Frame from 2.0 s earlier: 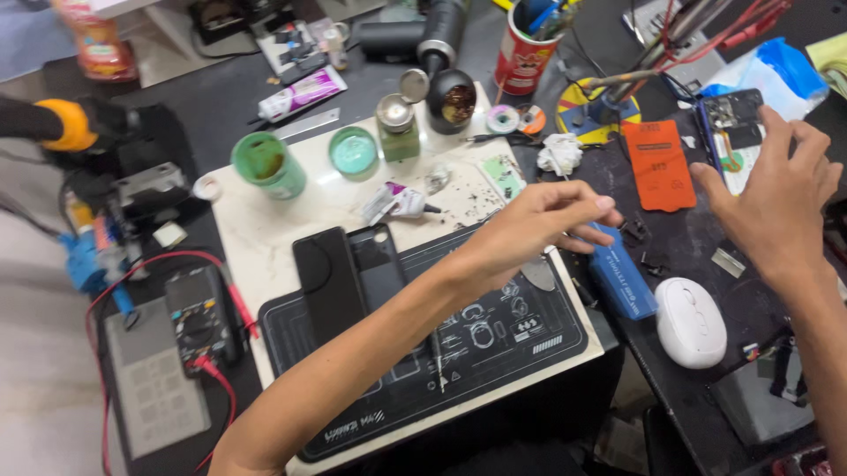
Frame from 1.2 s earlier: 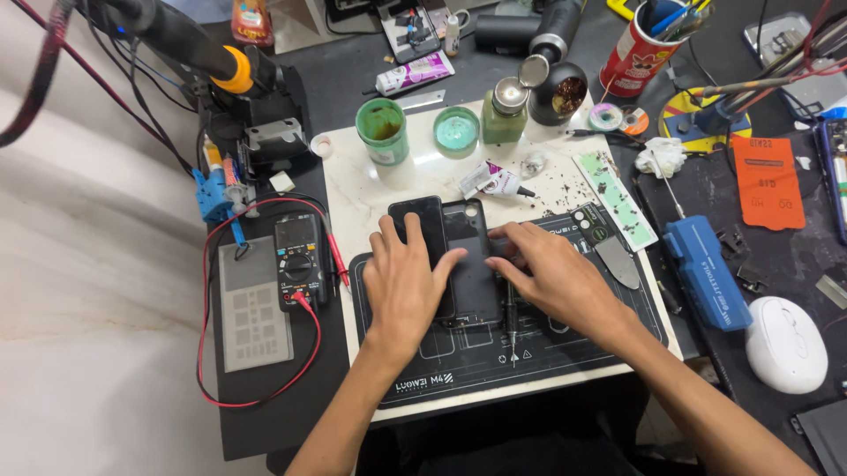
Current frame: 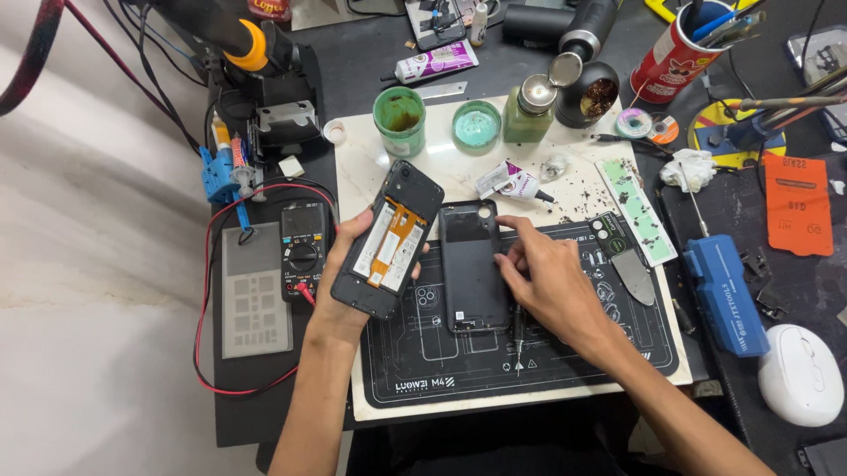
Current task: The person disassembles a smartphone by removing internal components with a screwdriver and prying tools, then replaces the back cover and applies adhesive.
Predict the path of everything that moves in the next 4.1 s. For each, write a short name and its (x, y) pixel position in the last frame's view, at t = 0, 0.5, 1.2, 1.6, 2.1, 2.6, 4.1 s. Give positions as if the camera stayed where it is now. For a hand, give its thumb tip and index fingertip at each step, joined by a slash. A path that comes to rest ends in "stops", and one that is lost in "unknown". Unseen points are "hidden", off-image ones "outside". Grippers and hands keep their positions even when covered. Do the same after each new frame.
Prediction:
black smartphone with exposed battery: (388, 239) (385, 236) (483, 257) (538, 267) stops
black phone back cover: (474, 266) (444, 233) (429, 225) stops
precision screwdriver: (517, 328) (517, 328) (594, 256) (752, 158) (704, 159) (710, 162) (628, 208)
left hand: (364, 211)/(406, 204) (353, 211)/(401, 202) (474, 251)/(479, 215) (544, 253)/(548, 231) (549, 258)/(550, 231) (558, 251)/(557, 234) (542, 232)/(540, 238)
right hand: (498, 264)/(497, 222) (451, 216)/(454, 183) (577, 260)/(595, 263) (728, 170)/(738, 152) (681, 172)/(693, 158) (691, 171)/(699, 158) (620, 220)/(621, 200)

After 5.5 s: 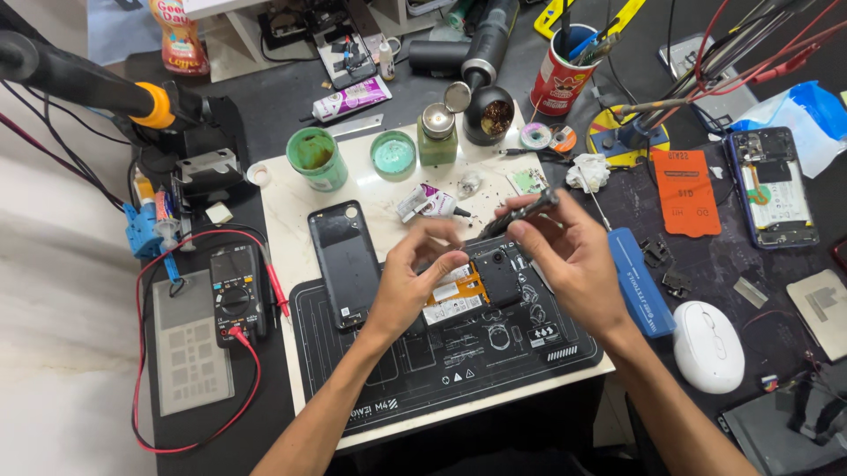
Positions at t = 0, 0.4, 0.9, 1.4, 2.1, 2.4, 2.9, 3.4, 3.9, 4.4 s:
precision screwdriver: (516, 214) (524, 220) (494, 235) (491, 235) (481, 242) (484, 231) (493, 246) (485, 239) stops
left hand: (465, 256)/(460, 243) (483, 291)/(476, 279) (476, 303)/(480, 264) (478, 298)/(479, 257) (477, 302)/(478, 259) (475, 302)/(475, 257) (478, 305)/(474, 256) (484, 317)/(474, 257) (477, 313)/(474, 262) (476, 309)/(473, 257)
right hand: (516, 230)/(510, 207) (518, 239)/(537, 195) (495, 258)/(507, 229) (490, 251)/(505, 225) (483, 252)/(492, 233) (488, 245)/(494, 225) (490, 252)/(504, 234) (485, 250)/(492, 235) stops

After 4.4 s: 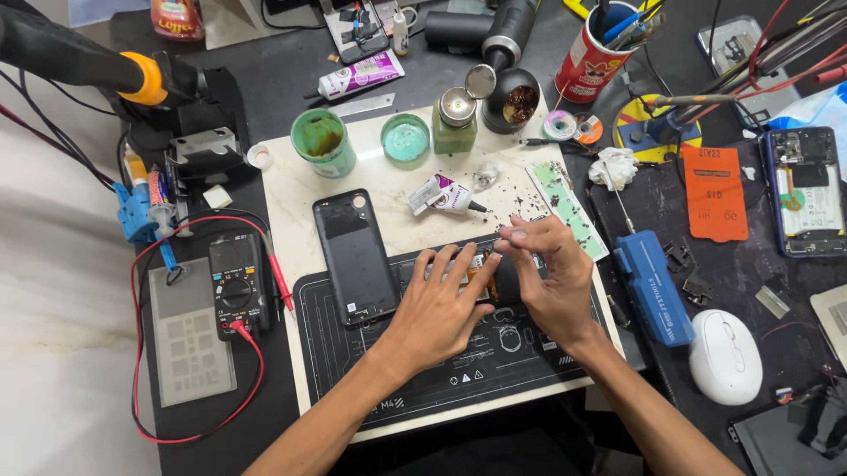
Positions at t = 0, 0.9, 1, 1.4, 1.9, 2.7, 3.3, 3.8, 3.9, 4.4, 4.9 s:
black smartphone with exposed battery: (476, 282) (476, 282) (484, 258) (482, 261) (475, 267) (481, 268) (463, 252) stops
precision screwdriver: (508, 242) (618, 165) (617, 166) (603, 172) (555, 205) (539, 228) (561, 239) (563, 238) (564, 237) (563, 232) (566, 242)
left hand: (490, 309)/(490, 255) (501, 289)/(493, 236) (505, 283)/(495, 230) (486, 249)/(487, 229) (483, 254)/(477, 234) (484, 255)/(484, 251) (517, 293)/(528, 252) (518, 298)/(531, 257) stops
right hand: (508, 244)/(516, 235) (628, 163)/(658, 161) (627, 163)/(658, 160) (618, 166)/(650, 164) (575, 197)/(605, 185) (553, 225)/(589, 216) (567, 253)/(573, 240) (570, 252)/(576, 238) (564, 254)/(575, 240) (555, 252)/(574, 235) (558, 253)/(581, 240)

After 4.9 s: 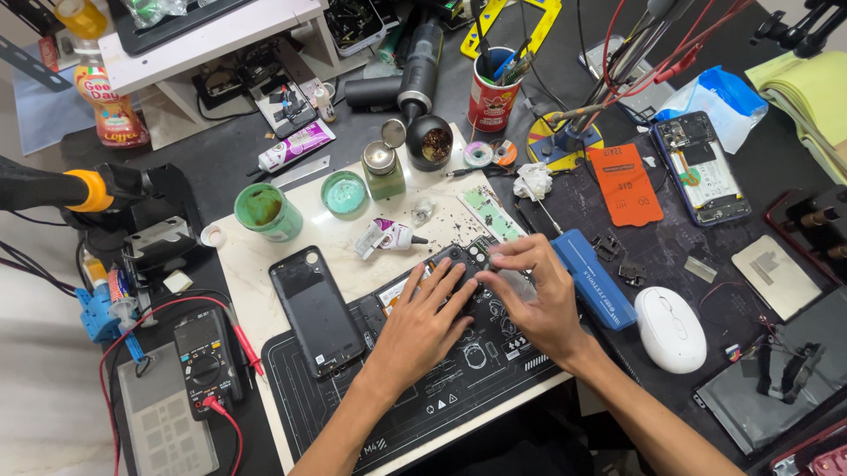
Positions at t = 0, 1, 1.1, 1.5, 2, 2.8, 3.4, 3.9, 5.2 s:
precision screwdriver: (490, 263) (482, 263) (482, 262) (498, 269) (481, 260) (514, 235) (548, 215) (537, 222) (548, 215)
left hand: (470, 322)/(472, 280) (469, 324)/(470, 282) (469, 324)/(472, 282) (470, 324)/(472, 280) (469, 323)/(473, 281) (467, 315)/(470, 283) (473, 251)/(471, 241) (482, 210)/(476, 204) (478, 206)/(486, 196)
right hand: (486, 274)/(500, 259) (485, 289)/(496, 261) (478, 288)/(490, 253) (479, 287)/(503, 249) (488, 288)/(497, 257) (506, 255)/(525, 215) (538, 226)/(544, 205) (529, 236)/(535, 214) (538, 224)/(544, 206)

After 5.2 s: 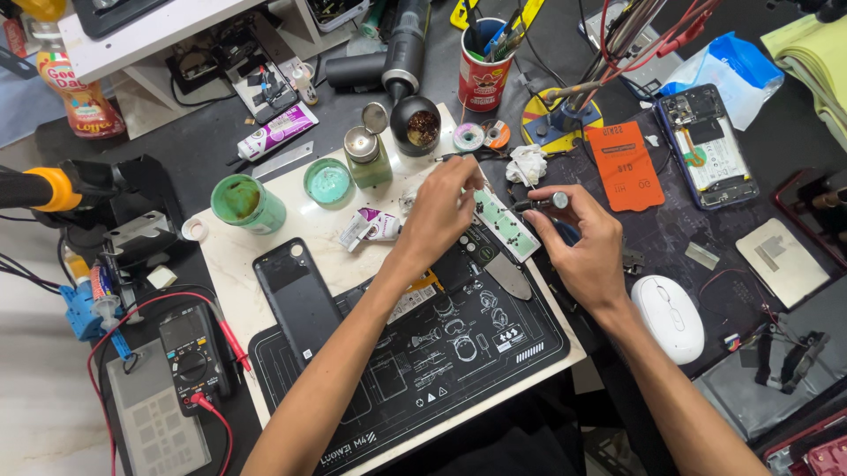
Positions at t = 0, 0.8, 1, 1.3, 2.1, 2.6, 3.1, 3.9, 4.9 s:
precision screwdriver: (540, 204) (554, 197) (563, 195) (568, 195) (530, 215) (464, 235) (391, 242) (360, 287) (359, 288)
left hand: (467, 194)/(475, 184) (498, 211)/(509, 194) (503, 204)/(510, 190) (498, 206)/(499, 189) (466, 219)/(462, 212) (412, 234)/(406, 228) (347, 259)/(350, 250) (338, 321)/(335, 308) (343, 318)/(341, 310)
right hand: (529, 214)/(535, 195) (543, 207)/(552, 187) (552, 208)/(560, 185) (558, 206)/(567, 185) (523, 224)/(534, 205) (459, 244)/(466, 222) (387, 259)/(390, 233) (370, 302)/(372, 268) (372, 304)/(376, 275)

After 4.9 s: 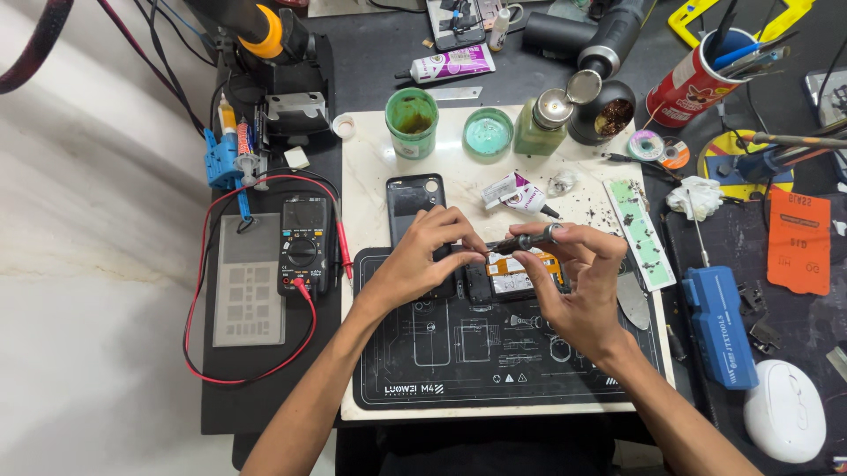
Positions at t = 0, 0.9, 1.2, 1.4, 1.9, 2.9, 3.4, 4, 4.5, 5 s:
precision screwdriver: (524, 241) (524, 246) (525, 244) (525, 245) (489, 259) (492, 265) (487, 263) (491, 272) (474, 284) (482, 266)
left hand: (481, 263)/(480, 255) (481, 262)/(479, 253) (481, 261)/(479, 252) (480, 261)/(478, 253) (465, 252)/(474, 219) (471, 274)/(474, 227) (472, 277)/(472, 227) (471, 275)/(474, 227) stops
right hand: (522, 262)/(558, 235) (518, 263)/(554, 239) (517, 264)/(557, 241) (511, 262)/(556, 239) (491, 276)/(503, 244) (485, 275)/(501, 258) (489, 271)/(498, 252) (480, 284)/(496, 267) (472, 292)/(481, 274) (477, 283)/(486, 263)

